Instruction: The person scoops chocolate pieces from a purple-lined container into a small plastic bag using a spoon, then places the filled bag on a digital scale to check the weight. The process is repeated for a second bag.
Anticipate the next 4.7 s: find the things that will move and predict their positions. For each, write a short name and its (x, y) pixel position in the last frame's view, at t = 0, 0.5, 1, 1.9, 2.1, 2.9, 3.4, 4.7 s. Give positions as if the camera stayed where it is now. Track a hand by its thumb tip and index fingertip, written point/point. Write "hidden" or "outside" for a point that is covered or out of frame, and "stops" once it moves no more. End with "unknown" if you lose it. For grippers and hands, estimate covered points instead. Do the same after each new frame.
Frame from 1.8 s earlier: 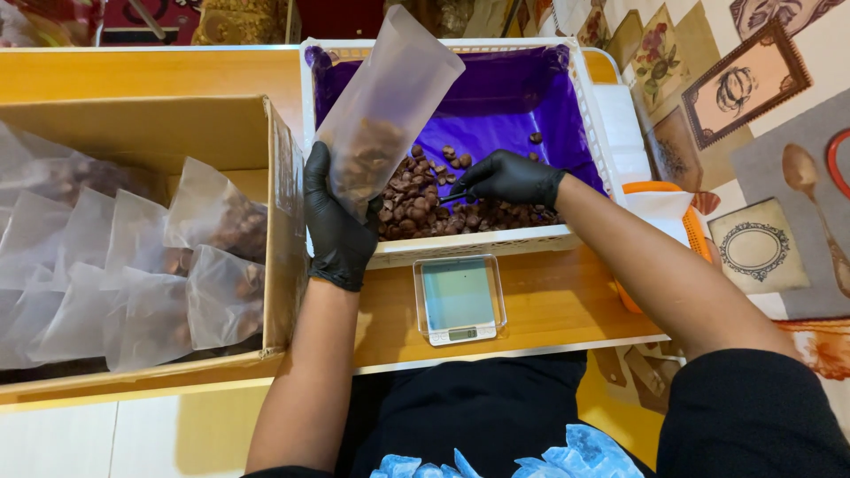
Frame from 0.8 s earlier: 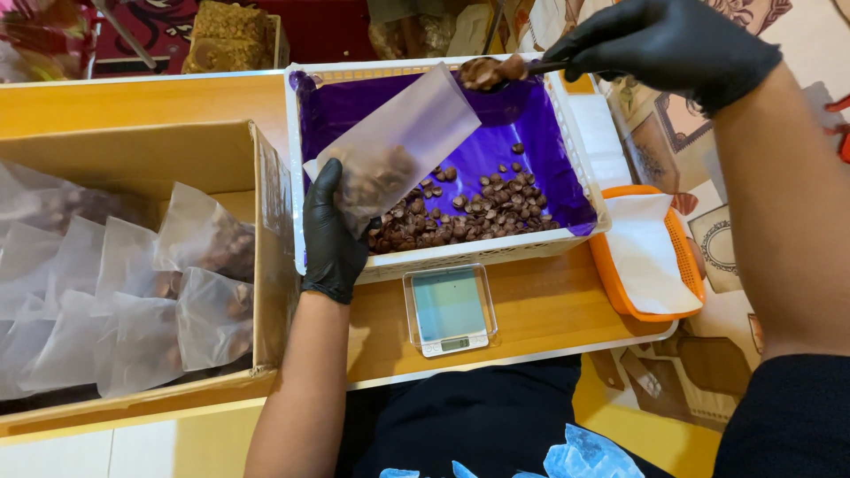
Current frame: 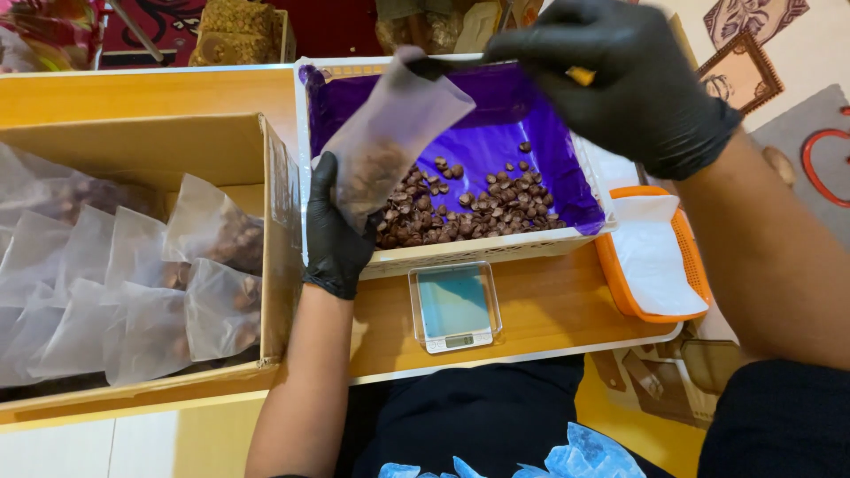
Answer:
translucent plastic bag: (392, 137) (370, 125) (379, 129) (379, 130) (387, 135) (413, 152) (403, 145) (380, 134)
dark spoon: (467, 62) (521, 161) (493, 206) (490, 194) (496, 164) (503, 108) (464, 93) (500, 163)
left hand: (331, 159)/(353, 147) (315, 153)/(333, 157) (321, 153)/(340, 155) (319, 148)/(337, 152) (332, 147)/(344, 149) (369, 168)/(372, 149) (351, 166)/(366, 149) (323, 162)/(342, 151)
right hand: (521, 61)/(494, 47) (546, 153)/(525, 159) (505, 202)/(490, 196) (512, 190)/(495, 182) (528, 162)/(511, 152) (543, 94)/(520, 91) (505, 85)/(483, 72) (528, 150)/(505, 155)

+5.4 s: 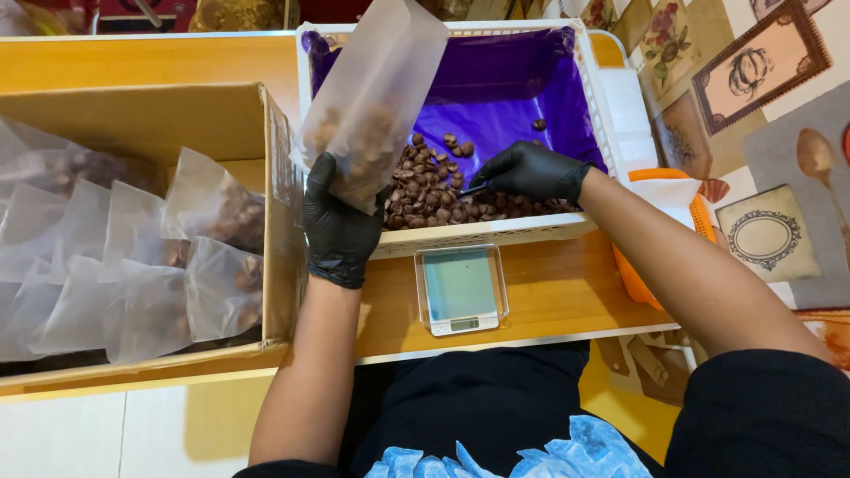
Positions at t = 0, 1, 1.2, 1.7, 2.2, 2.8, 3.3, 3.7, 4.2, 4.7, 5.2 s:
translucent plastic bag: (375, 96) (426, 132) (434, 137) (468, 121) (484, 90) (485, 98) (405, 94) (362, 100) (374, 110) (384, 113) (386, 109)
dark spoon: (473, 190) (601, 71) (558, 107) hidden hidden (541, 105) (525, 103) (519, 102) (472, 154) (462, 190) (467, 186)
left hand: (326, 147)/(340, 125) (382, 158)/(381, 145) (394, 163)/(389, 142) (424, 171)/(423, 144) (444, 170)/(443, 140) (431, 155)/(464, 135) (342, 142)/(380, 132) (304, 152)/(334, 132) (304, 154)/(339, 142) (308, 148)/(344, 138) (315, 144)/(346, 141)
right hand: (488, 184)/(470, 177) (659, 69)/(630, 53) (607, 96)/(581, 88) (555, 59)/(537, 61) (578, 26)/outside (530, 59)/(539, 48) outside/(611, 13) (542, 108)/(533, 108) (493, 159)/(483, 153) (475, 187)/(462, 182) (483, 179)/(471, 174)

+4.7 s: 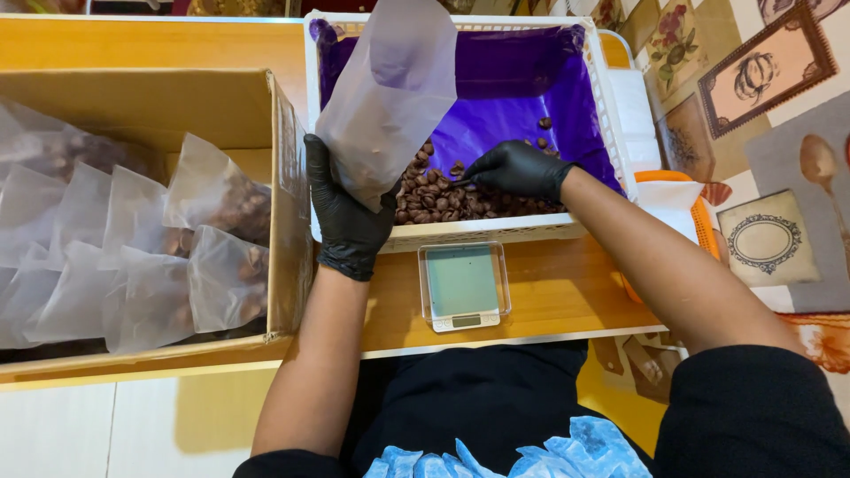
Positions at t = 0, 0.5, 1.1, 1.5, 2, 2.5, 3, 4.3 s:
translucent plastic bag: (386, 100) (389, 96) (394, 96) (429, 110) (440, 116) (392, 88) (385, 93) (408, 115)
dark spoon: (461, 183) (467, 179) (480, 163) (594, 47) (536, 71) (572, 9) (503, 176) (510, 155)
left hand: (308, 133)/(346, 125) (316, 129)/(348, 128) (324, 125)/(352, 124) (364, 134)/(383, 115) (382, 126)/(393, 109) (339, 121)/(361, 109) (329, 119)/(353, 123) (361, 167)/(360, 134)
right hand: (474, 180)/(461, 175) (483, 173)/(470, 167) (504, 160)/(491, 153) (659, 33)/(623, 32) (566, 61)/(545, 56) (621, 14)/(605, 2) (526, 172)/(517, 168) (536, 155)/(524, 151)

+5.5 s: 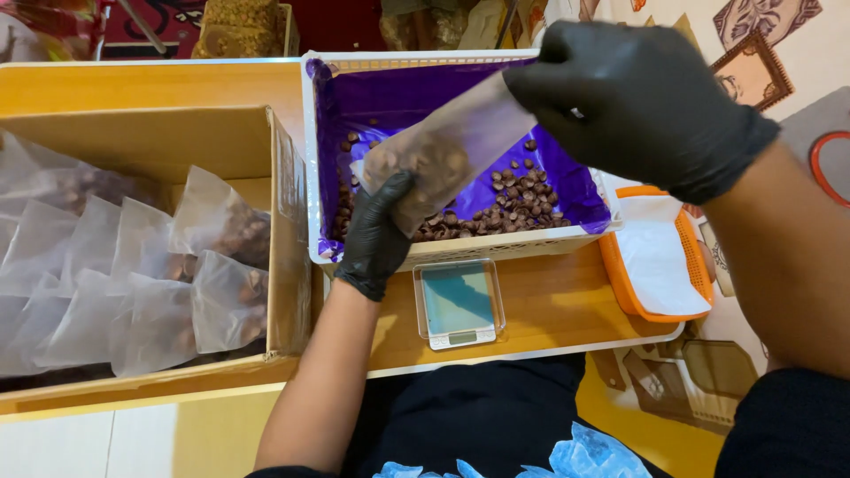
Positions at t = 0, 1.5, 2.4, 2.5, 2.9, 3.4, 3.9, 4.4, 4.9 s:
translucent plastic bag: (445, 149) (386, 121) (354, 117) (336, 116) (313, 114) (328, 117) (336, 120) (344, 119) (349, 119)
dark spoon: hidden (542, 34) (425, 111) (414, 110) (378, 149) (409, 128) (412, 165) (459, 136) (419, 131)
left hand: (409, 174)/(408, 144) (349, 172)/(354, 140) (313, 163)/(318, 154) (298, 170)/(311, 159) (271, 164)/(296, 151) (283, 165)/(305, 148) (293, 167)/(307, 148) (296, 168)/(310, 146) (299, 167)/(317, 144)
right hand: (528, 89)/(521, 89) (580, 53)/(556, 43) (440, 115)/(425, 113) (430, 114)/(415, 108) (403, 152)/(383, 150) (448, 129)/(427, 123) (443, 166)/(425, 162) (494, 143)/(474, 133) (450, 136)/(432, 128)

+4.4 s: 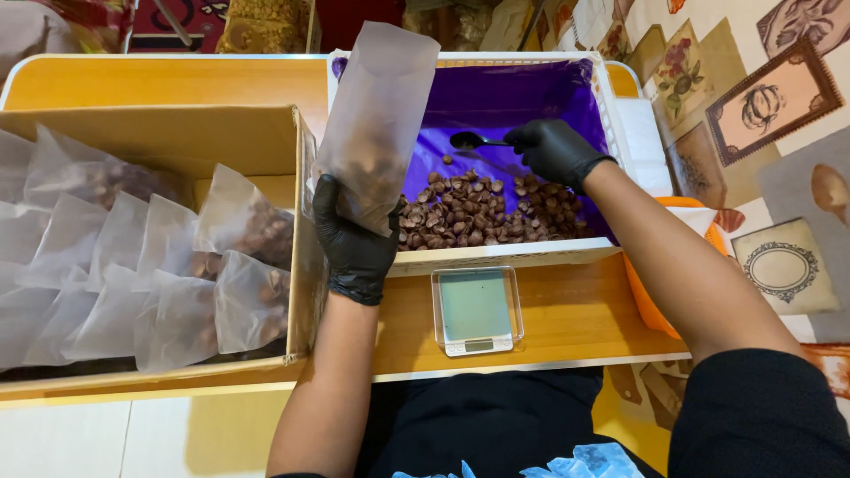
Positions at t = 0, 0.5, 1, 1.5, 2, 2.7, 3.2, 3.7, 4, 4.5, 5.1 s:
translucent plastic bag: (377, 126) (382, 127) (387, 131) (395, 132) (403, 132) (442, 147) (449, 155) (433, 144) (442, 157) (405, 134) (409, 138)
dark spoon: (487, 142) (446, 136) (477, 156) (477, 195) (487, 190) (614, 75) (533, 113) (537, 71) (541, 109) (557, 131) (567, 144)
left hand: (328, 175)/(342, 153) (332, 174)/(349, 151) (331, 169)/(349, 147) (341, 174)/(355, 156) (353, 162)/(366, 147) (403, 163)/(407, 144) (413, 169)/(417, 144) (387, 173)/(396, 143) (394, 177)/(401, 151) (359, 174)/(373, 145) (366, 169)/(373, 154)
right hand: (524, 150)/(503, 139) (478, 142)/(460, 133) (507, 149)/(491, 145) (500, 183)/(481, 185) (514, 178)/(494, 175) (685, 52)/(644, 61) (580, 96)/(540, 107) (613, 44)/(578, 40) (589, 79)/(557, 90) (643, 15)/(617, 14) (584, 140)/(598, 138)

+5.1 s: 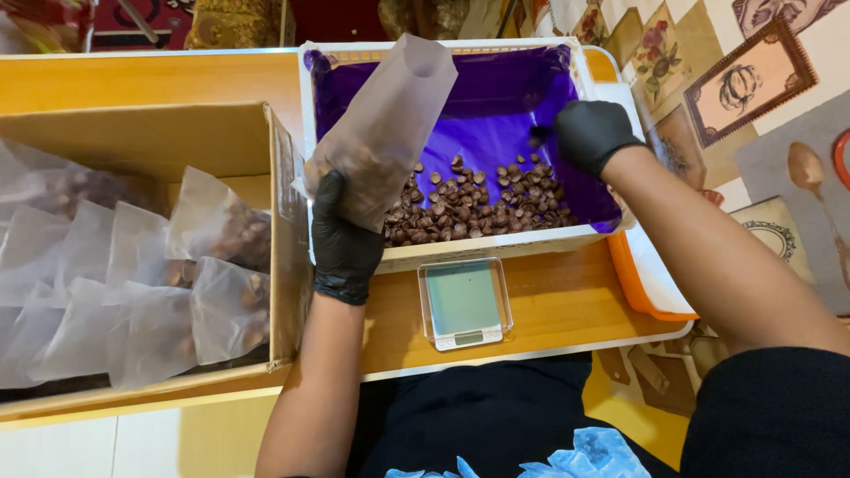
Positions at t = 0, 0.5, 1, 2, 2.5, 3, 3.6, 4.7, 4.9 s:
translucent plastic bag: (381, 133) (383, 136) (386, 137) (419, 148) (410, 136) (446, 135) (554, 174) (502, 215) (464, 204)
dark spoon: (545, 133) (517, 154) (495, 176) (555, 92) (543, 47) (545, 209) hidden (587, 197) (587, 197)
left hand: (338, 167)/(345, 151) (338, 166)/(348, 150) (338, 167)/(348, 152) (387, 167)/(382, 141) (368, 168)/(372, 139) (394, 163)/(408, 155) (484, 218)/(486, 173) (511, 186)/(504, 182) (461, 176)/(466, 172)
right hand: (561, 128)/(574, 125) (548, 151)/(537, 150) (519, 172)/(504, 167) (614, 77)/(587, 74) (623, 66)/(587, 42) (568, 189)/(563, 168) (520, 233)/(544, 196) (511, 262)/(530, 219) (493, 308)/(491, 288)

